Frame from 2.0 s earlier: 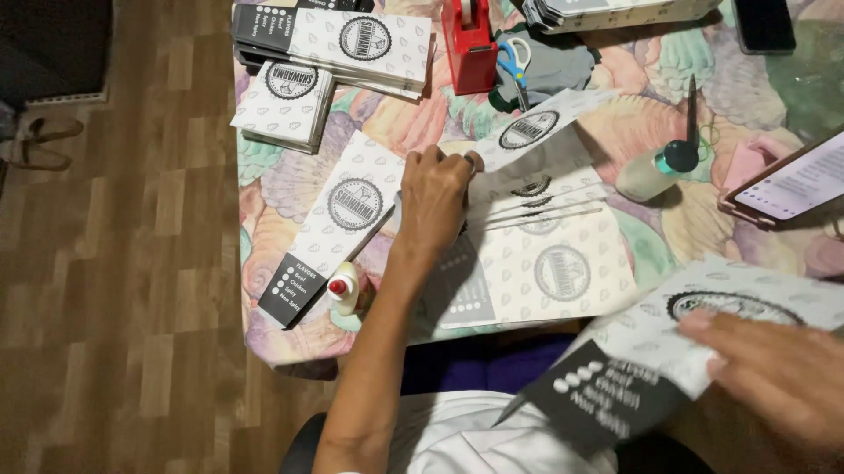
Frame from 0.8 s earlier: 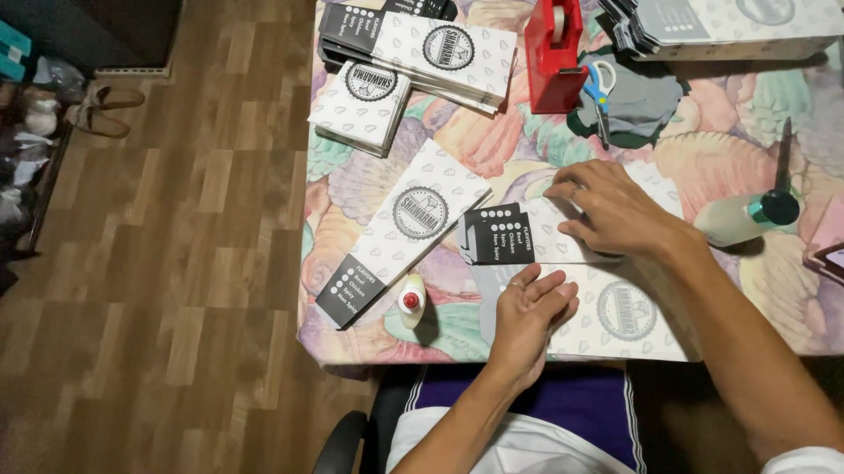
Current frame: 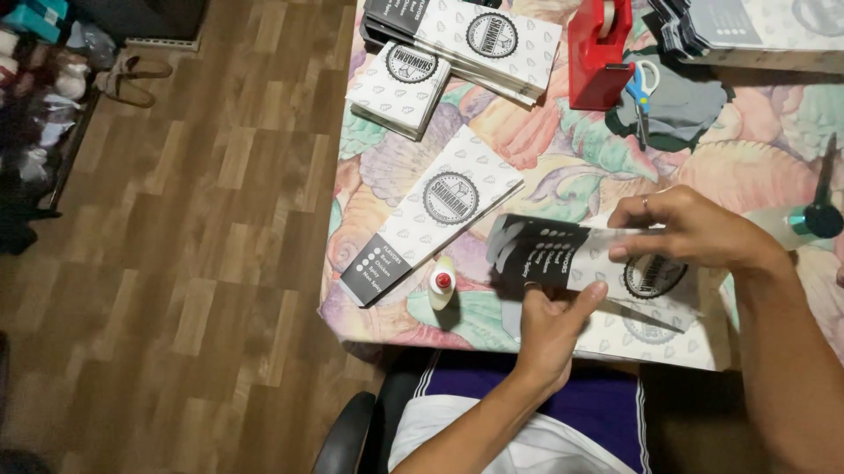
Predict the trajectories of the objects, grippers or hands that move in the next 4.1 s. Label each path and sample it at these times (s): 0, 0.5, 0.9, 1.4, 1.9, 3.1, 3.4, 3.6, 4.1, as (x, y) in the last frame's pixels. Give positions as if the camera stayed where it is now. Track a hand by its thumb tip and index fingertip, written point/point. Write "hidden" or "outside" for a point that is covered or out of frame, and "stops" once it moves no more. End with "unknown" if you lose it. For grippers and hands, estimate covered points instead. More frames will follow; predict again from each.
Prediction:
stack of folded shawarma paper sleeves: (593, 263) (558, 278) (567, 278) (580, 281) stops
folded shawarma paper sleeve: (433, 215) (431, 220) (545, 226) (579, 272) hidden hidden hidden hidden hidden
folded shawarma paper sleeve: hidden hidden (420, 221) (420, 221) (427, 219) (577, 282) hidden hidden hidden
folded shawarma paper sleeve: hidden hidden hidden hidden hidden (427, 217) (429, 219) (465, 213) (574, 272)
left hand: (604, 285)/(595, 270) (550, 288)/(531, 319) (553, 280)/(535, 307) (563, 284)/(537, 327) (564, 281)/(539, 319) (564, 283)/(570, 288) (567, 283)/(572, 294) (568, 282)/(564, 284) (574, 273)/(578, 272)
right hand: (612, 257)/(617, 250) (500, 202)/(478, 197) (636, 258)/(599, 244) (616, 269)/(606, 254) (522, 212)/(509, 200) (556, 226)/(539, 219) (497, 206)/(484, 204) (533, 204)/(527, 201) (649, 320)/(636, 311)

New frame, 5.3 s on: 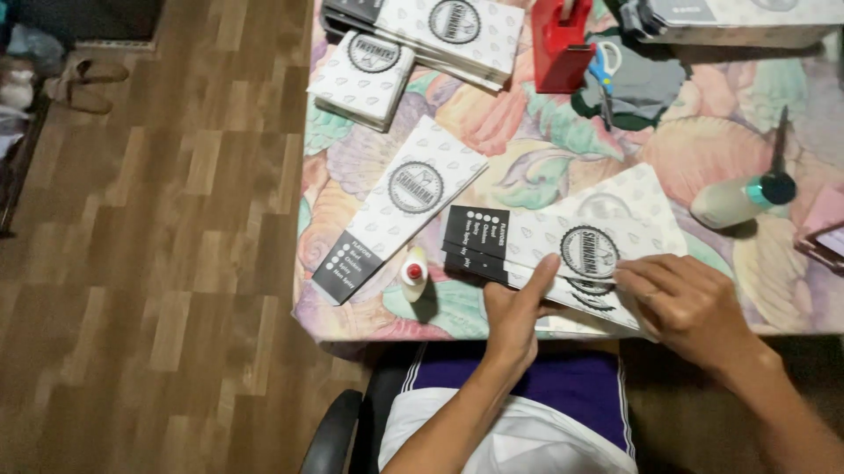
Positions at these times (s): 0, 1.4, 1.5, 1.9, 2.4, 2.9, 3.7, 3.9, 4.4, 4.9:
stack of folded shawarma paper sleeves: (557, 261) (650, 208) (645, 228) (610, 214) (586, 270) (579, 263) (574, 264) (585, 261) (650, 219) (684, 186)
left hand: (562, 256)/(549, 266) (642, 265)/(626, 225) (632, 251)/(607, 202) (619, 256)/(603, 241) (571, 272)/(574, 239) (552, 280)/(544, 229) (567, 299)/(558, 238) (585, 307)/(553, 276) (580, 275)/(585, 226) (530, 259)/(552, 229)
right hand: (626, 279)/(615, 282) (600, 263)/(623, 245) (591, 251)/(621, 257) (647, 258)/(654, 240) (589, 263)/(582, 238) (614, 277)/(630, 224) (595, 280)/(607, 246) (613, 274)/(633, 256) (597, 260)/(614, 247) (605, 242)/(599, 228)

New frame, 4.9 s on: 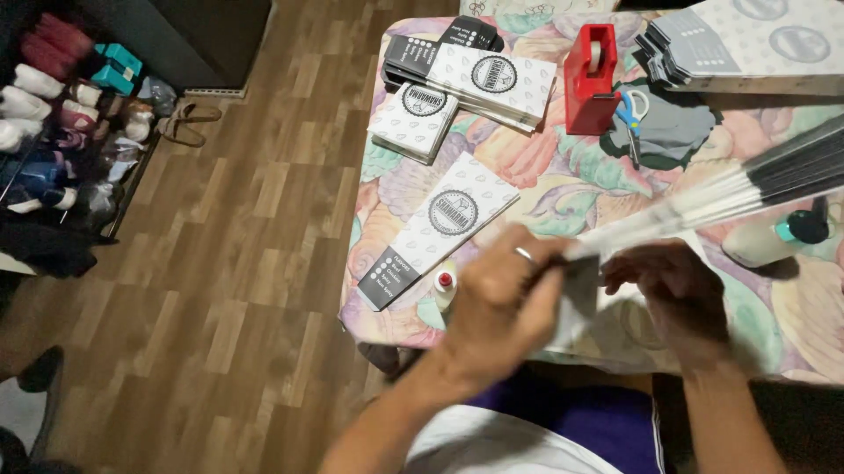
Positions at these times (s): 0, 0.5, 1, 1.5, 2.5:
stack of folded shawarma paper sleeves: (686, 211) outside (447, 60) stops
left hand: (551, 269)/(571, 244) outside (463, 102)/(410, 77) (448, 130)/(386, 77) (442, 120)/(400, 98)
right hand: (636, 271)/(631, 258) (609, 280)/(611, 263) (558, 149)/(564, 115) (495, 105)/(495, 35) (481, 121)/(495, 43)

